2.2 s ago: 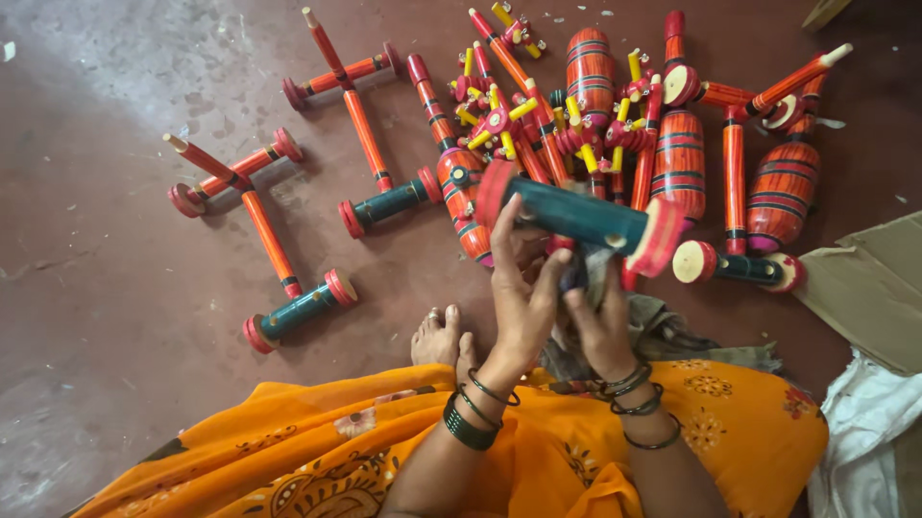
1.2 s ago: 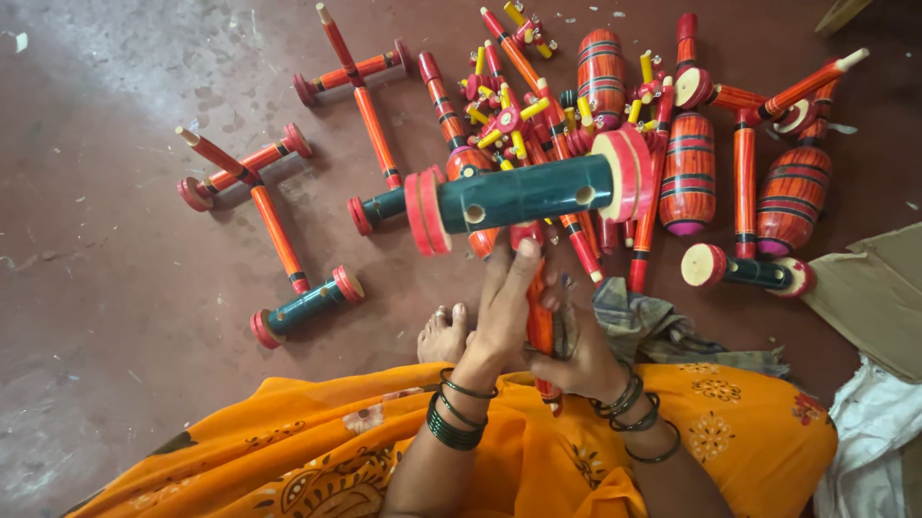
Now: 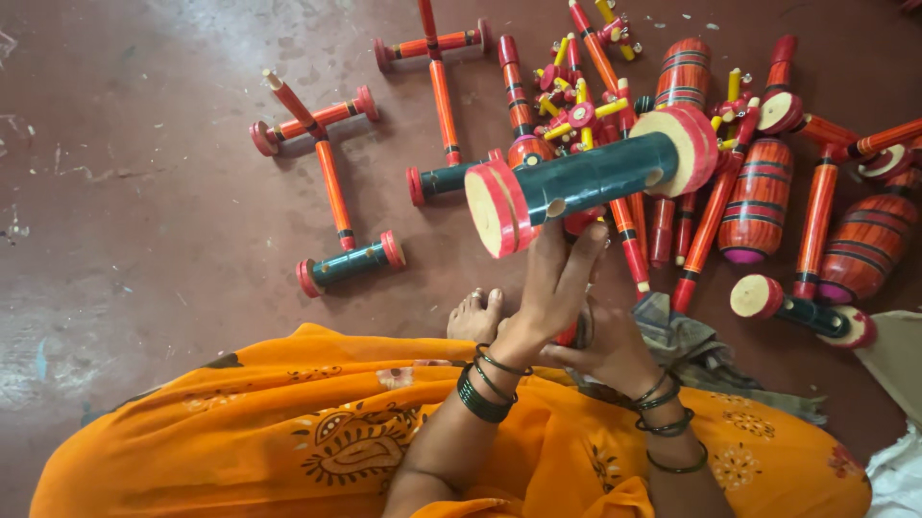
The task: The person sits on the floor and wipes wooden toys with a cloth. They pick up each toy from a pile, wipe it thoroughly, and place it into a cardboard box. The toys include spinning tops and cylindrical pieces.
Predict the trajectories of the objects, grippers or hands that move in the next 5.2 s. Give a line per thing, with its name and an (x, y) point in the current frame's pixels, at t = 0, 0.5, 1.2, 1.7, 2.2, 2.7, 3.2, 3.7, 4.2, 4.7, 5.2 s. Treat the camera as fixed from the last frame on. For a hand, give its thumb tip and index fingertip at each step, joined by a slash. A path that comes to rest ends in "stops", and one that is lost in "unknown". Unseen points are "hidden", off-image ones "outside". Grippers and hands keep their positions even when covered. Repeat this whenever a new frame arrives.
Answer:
green axle with red wheels and orange handle: (591, 190) (562, 189) (588, 220) (615, 220) (638, 226) (678, 256) (649, 263) (537, 205) (425, 201) (475, 195) (552, 202)
grey checked cloth: (674, 342) (644, 304) (688, 340) (681, 342) (662, 340) (665, 341) (640, 344) (630, 310) (650, 350) (650, 351) (627, 349)
left hand: (599, 227)/(592, 206) (568, 219)/(583, 217) (588, 248)/(605, 243) (619, 258)/(613, 233) (640, 263)/(631, 226) (661, 301)/(665, 277) (640, 309)/(641, 289) (542, 232)/(542, 228) (427, 216)/(464, 233) (477, 222)/(508, 222) (549, 228)/(563, 235)
right hand: (547, 353)/(559, 301) (642, 303)/(654, 266) (727, 321)/(741, 311) (691, 324)/(731, 293) (666, 316)/(705, 268) (665, 316)/(723, 271) (641, 326)/(696, 269) (609, 320)/(653, 293) (524, 334)/(544, 296) (527, 348)/(538, 329) (792, 321)/(819, 316)

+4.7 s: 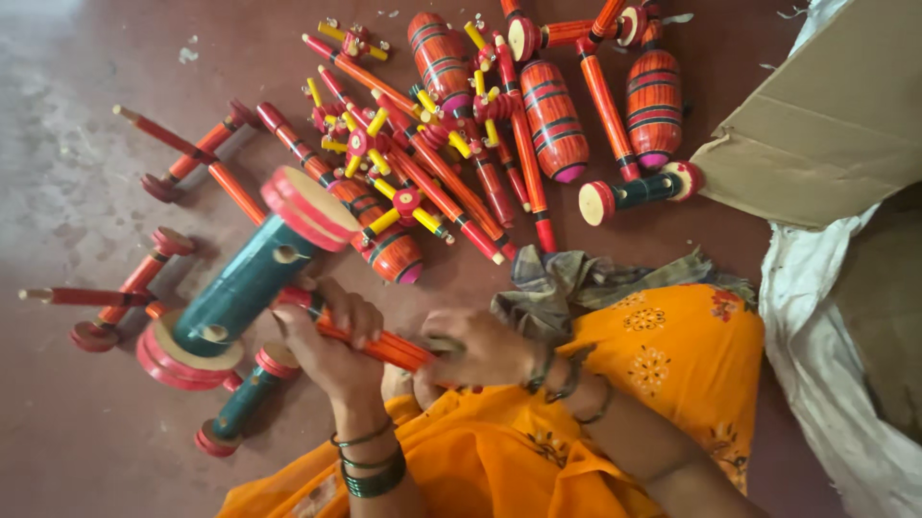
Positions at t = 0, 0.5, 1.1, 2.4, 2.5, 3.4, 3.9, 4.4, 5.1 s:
green axle with red wheels and orange handle: (262, 285) (343, 244) (388, 235) (592, 89) (591, 93) (569, 99) (587, 97) stops
left hand: (272, 312)/(313, 286) (357, 266)/(384, 259) (405, 251)/(410, 234) (512, 276)/(504, 248) (513, 276)/(506, 251) (572, 206)/(569, 192) (810, 265)/(823, 249) (883, 306)/(885, 286) (854, 268)/(851, 249)
right hand: (421, 376)/(426, 349) (645, 190)/(661, 173) (538, 236)/(535, 225) (546, 186)/(563, 189) (543, 187)/(561, 189) (537, 209)/(539, 195) outside outside outside

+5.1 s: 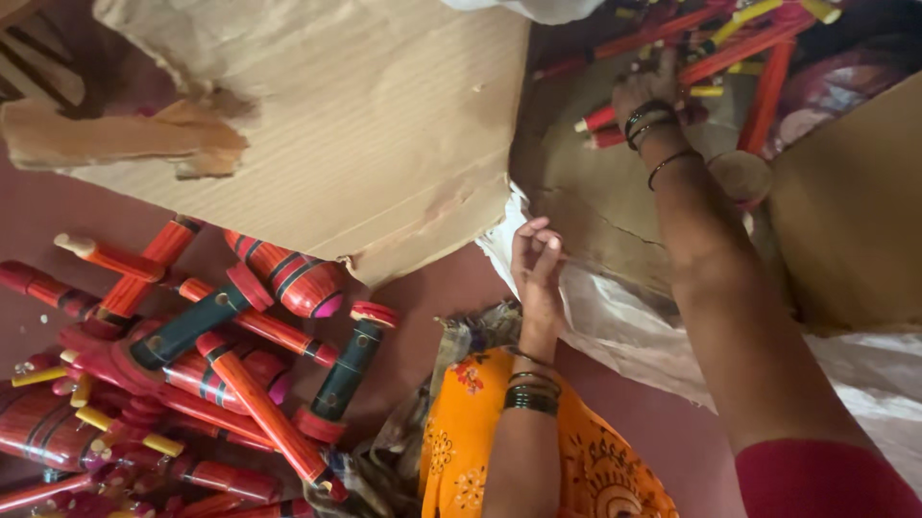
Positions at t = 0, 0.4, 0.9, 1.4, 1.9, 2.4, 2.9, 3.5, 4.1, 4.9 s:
grey checked cloth: (403, 439) (403, 439) (403, 439) (403, 439) (398, 418) outside outside outside outside (361, 511)
orange stick with yellow-spoked spinner: (725, 58) (812, 124) outside hidden outside outside outside hidden outside outside
left hand: (557, 241)/(542, 220) (534, 275)/(527, 251) (379, 435)/(405, 404) outside outside outside outside outside outside outside
right hand: (619, 82)/(628, 84) (580, 138)/(579, 127) (536, 460)/(499, 457) outside (366, 510)/(328, 495) outside outside outside outside outside

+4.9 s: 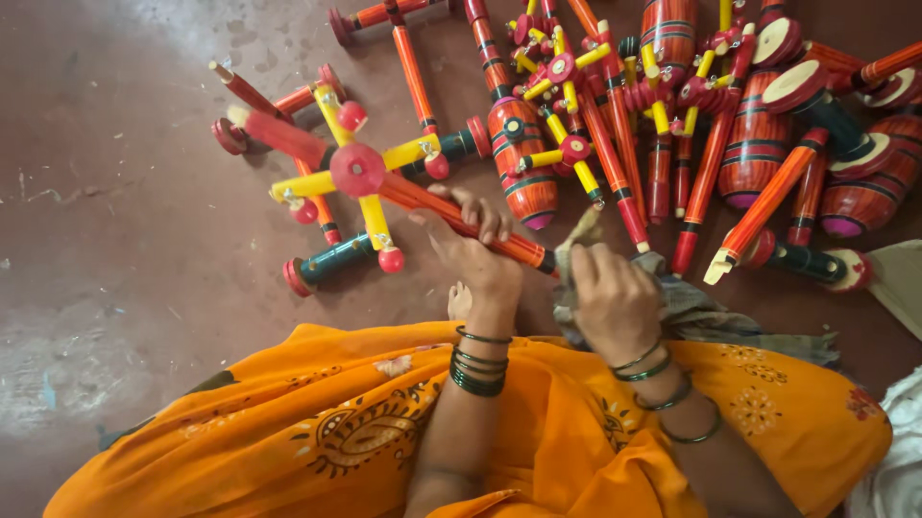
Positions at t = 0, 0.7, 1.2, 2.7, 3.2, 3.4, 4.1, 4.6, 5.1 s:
grey checked cloth: (634, 295) (636, 263) (665, 297) (760, 323) (755, 296) (869, 274) (640, 225) (763, 274) (662, 265)
orange stick with yellow-spoked spinner: (411, 194) (492, 175) (656, 229) (746, 300) (735, 261) (777, 238) (703, 165) outside (838, 126)
left hand: (413, 218)/(444, 190) (492, 199)/(537, 205) (613, 249)/(647, 247) (672, 319)/(620, 321) (688, 292)/(662, 259) (697, 261)/(668, 239) (623, 210)/(625, 218) (663, 240)/(652, 239) (629, 221)/(637, 221)
right hand: (573, 279)/(576, 248) (660, 223)/(648, 213) (631, 259)/(622, 232) outside outside outside (623, 212)/(664, 177) (903, 203)/(868, 184) (668, 230)/(678, 214)

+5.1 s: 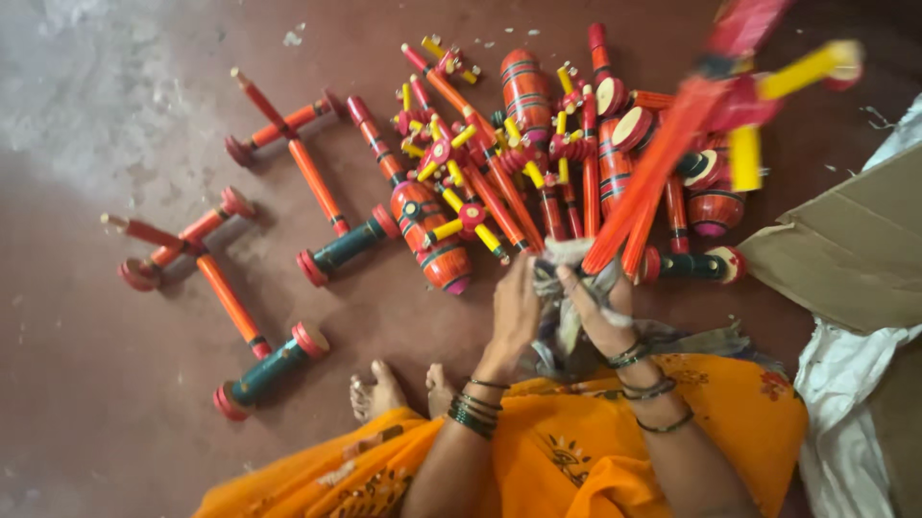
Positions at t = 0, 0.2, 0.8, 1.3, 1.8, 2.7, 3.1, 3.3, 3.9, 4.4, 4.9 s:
grey checked cloth: (569, 302) (552, 328) (564, 339) (576, 349) (741, 370) (715, 274) (582, 325) (576, 337) (567, 351) (573, 375) (560, 342)
orange stick with yellow-spoked spinner: (663, 158) (502, 185) (488, 152) (514, 147) (666, 66) (573, 105) (561, 189) (564, 213) (494, 187) (461, 184) (445, 213)
left hand: (534, 268)/(543, 265) (516, 250)/(522, 231) (490, 175)/(523, 176) (558, 194)/(575, 177) (630, 32)/outside (620, 184)/(587, 150) (573, 240)/(568, 208) (572, 262)/(570, 227) (522, 217)/(509, 196) (487, 197)/(491, 185) (441, 212)/(462, 202)
right hand: (561, 272)/(565, 256) (541, 301)/(549, 272) (548, 315)/(558, 287) (597, 307)/(604, 270) (876, 244)/outside outside (575, 193)/(606, 127) (572, 232)/(594, 188) (517, 291)/(541, 232) (558, 368)/(550, 320) (582, 326)/(576, 281)

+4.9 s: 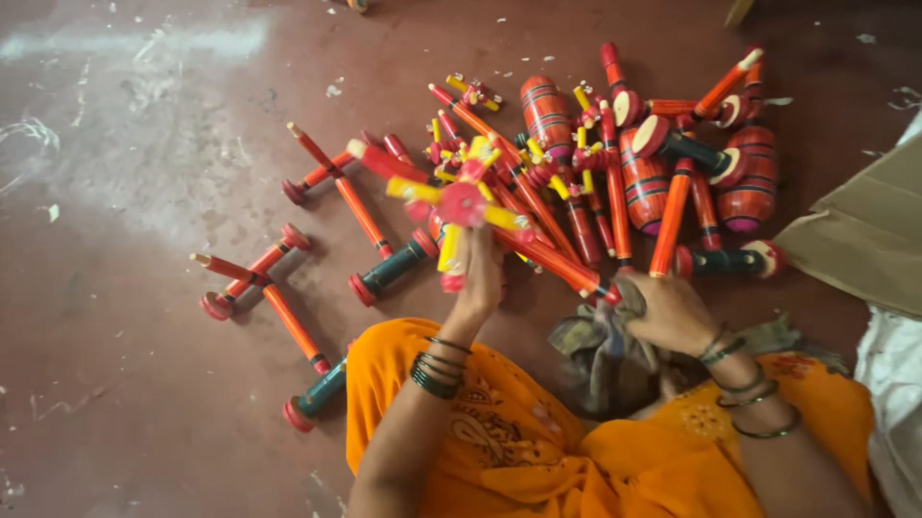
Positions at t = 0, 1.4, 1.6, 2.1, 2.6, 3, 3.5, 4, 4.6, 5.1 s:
grey checked cloth: (602, 338) (607, 283) (629, 291) (605, 290) (620, 297) (604, 301) (621, 300) (614, 301) (623, 283) (674, 284)
orange stick with yellow-spoked spinner: (483, 223) (555, 265) (556, 263) (548, 261) (549, 266) (562, 264) (559, 266) (557, 267) (564, 276) (555, 280)
left hand: (479, 222)/(497, 211) (567, 244)/(575, 239) (562, 243)/(571, 239) (557, 238)/(562, 251) (558, 241)/(564, 255) (576, 250)/(581, 253) (568, 247)/(577, 263) (580, 255)/(589, 271) (568, 251)/(593, 262) (534, 245)/(569, 284)
right hand: (622, 321)/(612, 279) (632, 272)/(587, 249) (662, 255)/(619, 229) (628, 285)/(602, 253) (647, 265)/(617, 237) (620, 272)/(588, 233) (643, 275)/(603, 253) (643, 272)/(611, 231) (623, 279)/(631, 222) (677, 248)/(680, 227)

